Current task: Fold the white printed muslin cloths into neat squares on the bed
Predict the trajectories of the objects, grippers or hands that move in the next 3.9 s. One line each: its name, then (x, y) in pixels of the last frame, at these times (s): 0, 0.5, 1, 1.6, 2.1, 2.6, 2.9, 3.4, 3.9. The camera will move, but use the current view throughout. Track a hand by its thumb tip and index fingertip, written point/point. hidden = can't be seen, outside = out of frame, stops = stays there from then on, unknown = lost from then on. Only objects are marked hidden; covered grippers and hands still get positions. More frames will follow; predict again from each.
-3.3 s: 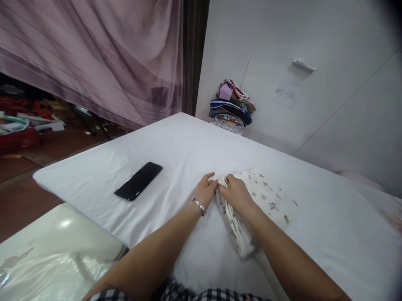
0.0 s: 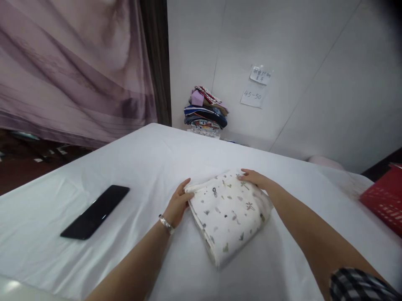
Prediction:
white printed muslin cloth: (228, 213) (230, 211) (245, 198) (240, 202) (241, 207) (241, 204) (239, 204) (236, 204) (238, 208)
left hand: (194, 194)/(190, 180) (194, 197)/(193, 177) (203, 180)/(202, 157) (199, 219)/(215, 216) (210, 236)/(218, 220) (234, 238)/(230, 210) (237, 207)/(229, 191) (214, 190)/(207, 177) (215, 188)/(211, 194)
right hand: (238, 177)/(241, 171) (260, 176)/(250, 168) (285, 173)/(275, 163) (280, 226)/(270, 215) (287, 240)/(274, 222) (259, 242)/(252, 217) (255, 205)/(252, 191) (262, 199)/(263, 190) (270, 204)/(260, 205)

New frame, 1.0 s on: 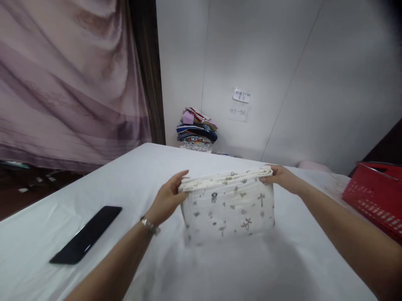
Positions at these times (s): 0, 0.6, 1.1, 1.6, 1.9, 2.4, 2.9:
white printed muslin cloth: (229, 204) (229, 210) (229, 215) (230, 213) (229, 213) (227, 214) (228, 217)
left hand: (190, 192)/(189, 171) (190, 231)/(205, 226) (200, 246)/(207, 230) (224, 247)/(220, 220) (225, 216)/(219, 201) (205, 201)/(199, 190) (205, 199)/(203, 206)
right hand: (261, 178)/(254, 170) (267, 230)/(258, 221) (275, 243)/(261, 227) (250, 249)/(242, 225) (243, 212)/(241, 199) (251, 207)/(252, 197) (257, 210)/(250, 213)

